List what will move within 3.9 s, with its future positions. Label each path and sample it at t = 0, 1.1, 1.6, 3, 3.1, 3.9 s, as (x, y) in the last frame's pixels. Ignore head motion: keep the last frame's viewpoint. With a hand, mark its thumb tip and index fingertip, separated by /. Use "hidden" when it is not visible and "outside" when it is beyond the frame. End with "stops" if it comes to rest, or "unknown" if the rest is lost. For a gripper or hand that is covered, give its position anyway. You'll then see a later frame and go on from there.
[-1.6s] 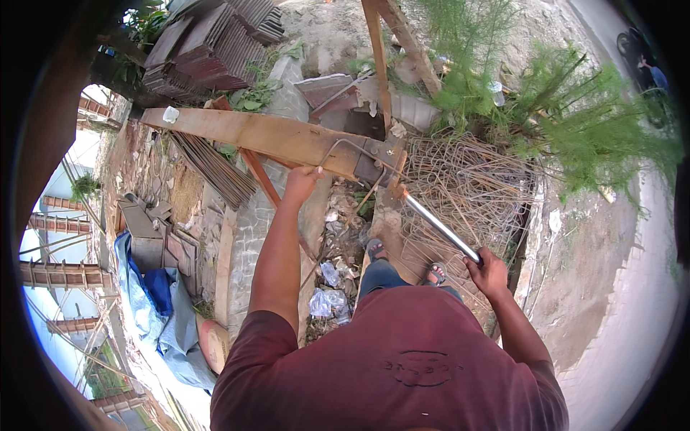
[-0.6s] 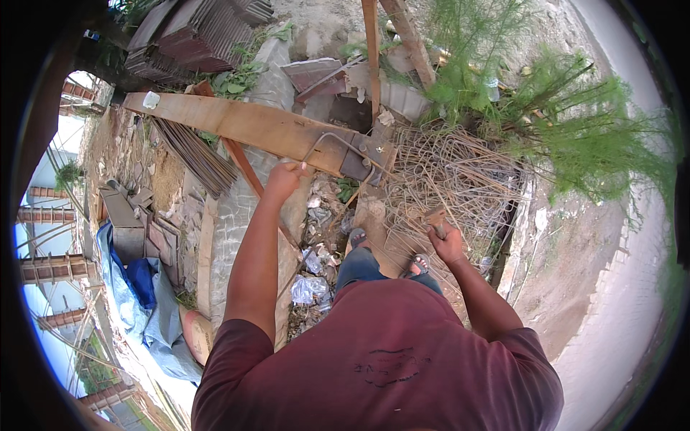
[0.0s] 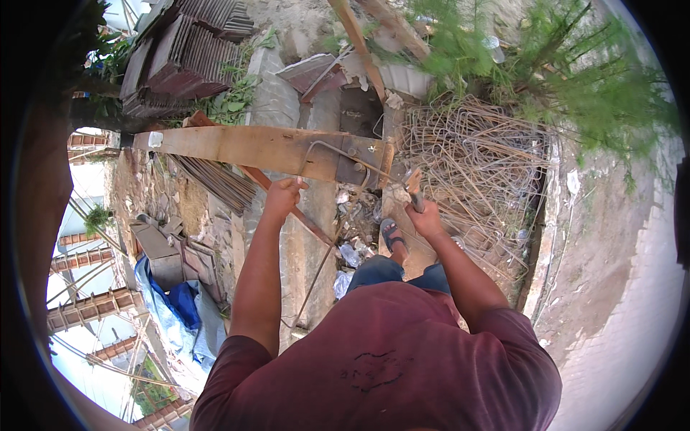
steel rebar bending lever: (414, 196) (432, 109) (460, 120) (377, 234) (407, 220) (461, 382)
thin steel rebar rod: (361, 164) (373, 155) (378, 157) (310, 143) (346, 121) (478, 273)
left hand: (302, 177)/(306, 189) (314, 176)/(318, 185) (311, 176)/(316, 186) (332, 142)/(335, 152) (328, 138)/(331, 146) (394, 275)/(391, 270)
right hand: (405, 205)/(412, 210) (421, 106)/(434, 99) (502, 92)/(502, 87) (445, 282)/(457, 288) (428, 266)/(445, 270) (443, 399)/(448, 394)

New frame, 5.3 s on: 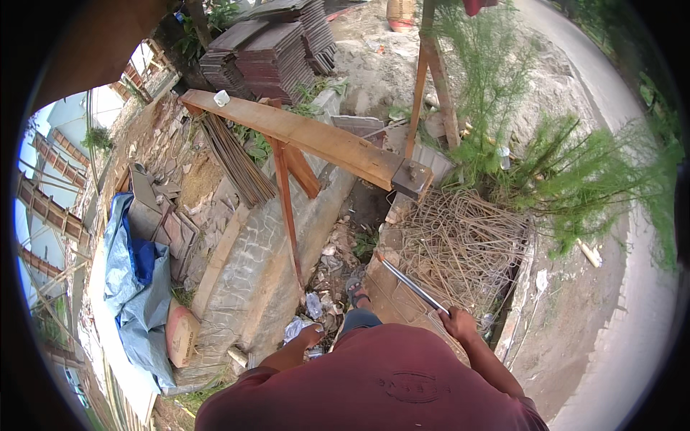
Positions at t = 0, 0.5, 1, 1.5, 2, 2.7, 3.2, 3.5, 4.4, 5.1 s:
steel rebar bending lever: (415, 289) (333, 147) (341, 149) (346, 148) (343, 151) (340, 146) (331, 143) (366, 185) (435, 224) (508, 224)
thin steel rebar rod: hidden hidden hidden hidden (239, 158) (243, 166) (208, 211) (246, 236) (378, 200) (396, 173)
left hand: (325, 333)/(317, 328) (299, 265)/(298, 268) (281, 215)/(281, 221) (278, 194)/(276, 199) (268, 195)/(270, 198) (283, 210)/(289, 211) (264, 286)/(270, 289) (302, 329)/(305, 334) (416, 224)/(420, 228) (373, 202)/(372, 201)
right hand: (439, 311)/(449, 318) (360, 157)/(368, 153) (341, 152)/(351, 146) (343, 151)/(353, 147) (342, 154)/(352, 150) (339, 151)/(349, 146) (328, 146)/(339, 144) (359, 184)/(367, 190) (430, 241)/(430, 234) (508, 244)/(514, 241)

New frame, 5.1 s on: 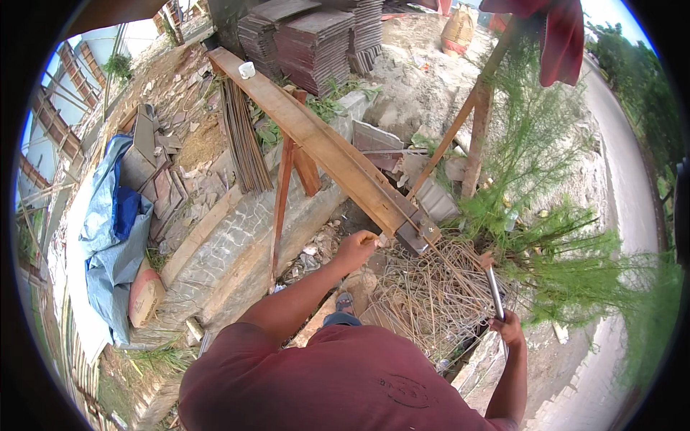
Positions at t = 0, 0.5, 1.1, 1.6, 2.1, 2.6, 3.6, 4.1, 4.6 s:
steel rebar bending lever: (497, 302) (537, 356) (534, 366) (532, 362) (549, 331) (493, 269) (474, 228) (474, 239) (479, 232)
thin steel rebar rod: (410, 221) (404, 214) (402, 216) (401, 219) (408, 232) (411, 239) (413, 237) (414, 239) (417, 230)
left hand: (377, 244)/(376, 240) (378, 178)/(359, 166) (375, 178)/(358, 164) (372, 177)/(355, 163) (371, 177)/(356, 162) (370, 177)/(355, 163) (370, 177)/(355, 163) (372, 176)/(355, 162) (434, 273)/(433, 275)
right hand: (491, 321)/(496, 320) (528, 373)/(532, 371) (526, 383)/(529, 382) (524, 379)/(528, 377) (542, 354)/(545, 356) (506, 274)/(510, 270) (477, 219)/(484, 220) (480, 233)/(484, 232) (486, 233)/(483, 227)

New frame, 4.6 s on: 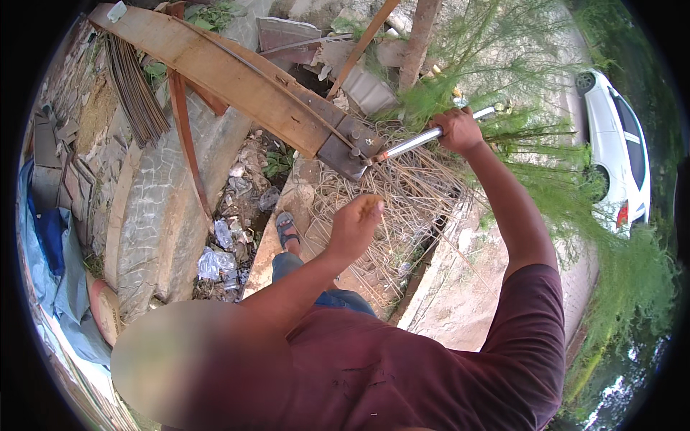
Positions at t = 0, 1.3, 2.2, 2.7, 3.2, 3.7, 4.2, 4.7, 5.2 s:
steel rebar bending lever: (431, 135) (421, 130) (415, 206) (404, 210) (390, 224) (381, 220) (451, 161) (378, 82) (414, 140)
thin steel rebar rod: (347, 144) (340, 144) (341, 182) (342, 143) (335, 136) (343, 138) (374, 110) (142, 125) (245, 123)
left hand: (380, 204)/(379, 203) (377, 187)/(386, 192) (260, 351)/(259, 353) (226, 338)/(223, 341) (199, 326)/(197, 329) (220, 280)/(223, 285) (247, 312)/(243, 311) (192, 348)/(204, 353) (213, 300)/(220, 309)
right hand: (442, 135)/(437, 128) (461, 130)/(462, 126) (427, 232)/(442, 230) (425, 248)/(435, 246) (417, 268)/(415, 288) (396, 270)/(396, 277) (416, 204)/(417, 202) (369, 154)/(371, 151) (414, 195)/(420, 192)

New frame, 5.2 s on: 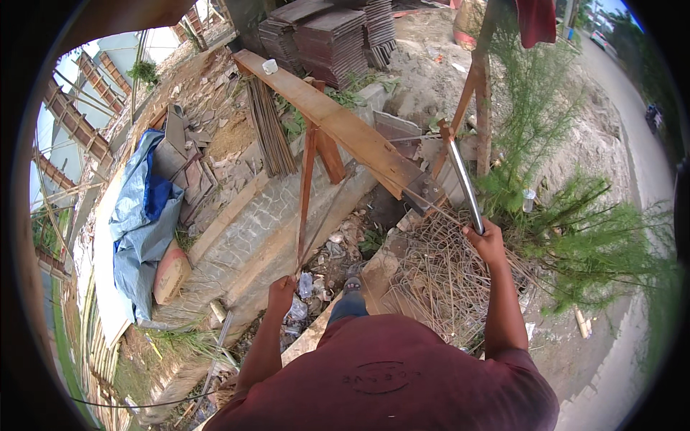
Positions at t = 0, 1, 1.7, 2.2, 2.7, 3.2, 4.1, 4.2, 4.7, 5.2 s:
steel rebar bending lever: (466, 189) (487, 245) (489, 241) (478, 234) (478, 232) (503, 240) (493, 209) (496, 212) (493, 217) (486, 205)
thin steel rebar rod: (364, 164) (427, 188) (423, 186) (423, 186) (426, 194) (427, 195) (427, 194) (427, 193) (430, 199) (421, 185)
left hand: (294, 277)/(294, 290) (326, 225)/(326, 235) (336, 214)/(334, 224) (347, 201)/(345, 212) (382, 181)/(374, 194) (380, 181)/(371, 194) (380, 182)/(370, 197) (381, 181)/(371, 196) (379, 179)/(369, 193) (441, 289)/(440, 290)
right hand: (465, 228)/(471, 229) (472, 268)/(479, 276) (474, 264)/(481, 272) (466, 254)/(473, 264) (468, 253)/(476, 262) (524, 243)/(527, 240) (510, 199)/(507, 194) (513, 203)/(510, 198) (510, 213)/(511, 209) (507, 210)/(510, 207)

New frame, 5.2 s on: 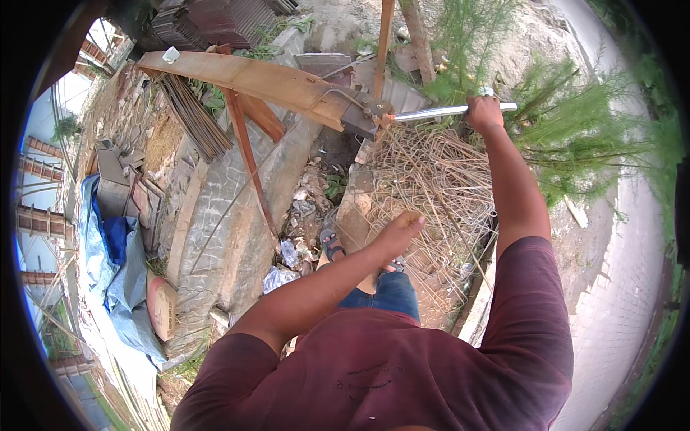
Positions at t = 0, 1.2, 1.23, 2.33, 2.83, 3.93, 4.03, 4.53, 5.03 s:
steel rebar bending lever: (444, 111) (426, 180) (427, 181) (428, 189) (429, 182) (530, 140) (548, 147) (642, 235) (467, 203)
thin steel rebar rod: (361, 108) (363, 111) (365, 110) (361, 105) (367, 102) (345, 97) (356, 96) (349, 44) outside
left hand: (423, 219)/(422, 219) (279, 251)/(275, 255) (279, 251)/(275, 255) (240, 236)/(245, 241) (199, 239)/(213, 232) unknown
right hand: (470, 111)/(472, 107) (436, 203)/(449, 204) (437, 204)/(449, 206) (443, 225)/(443, 241) (450, 218)/(453, 235) (490, 160)/(487, 167) (504, 169)/(501, 172) (615, 232)/(625, 221) (446, 184)/(444, 196)

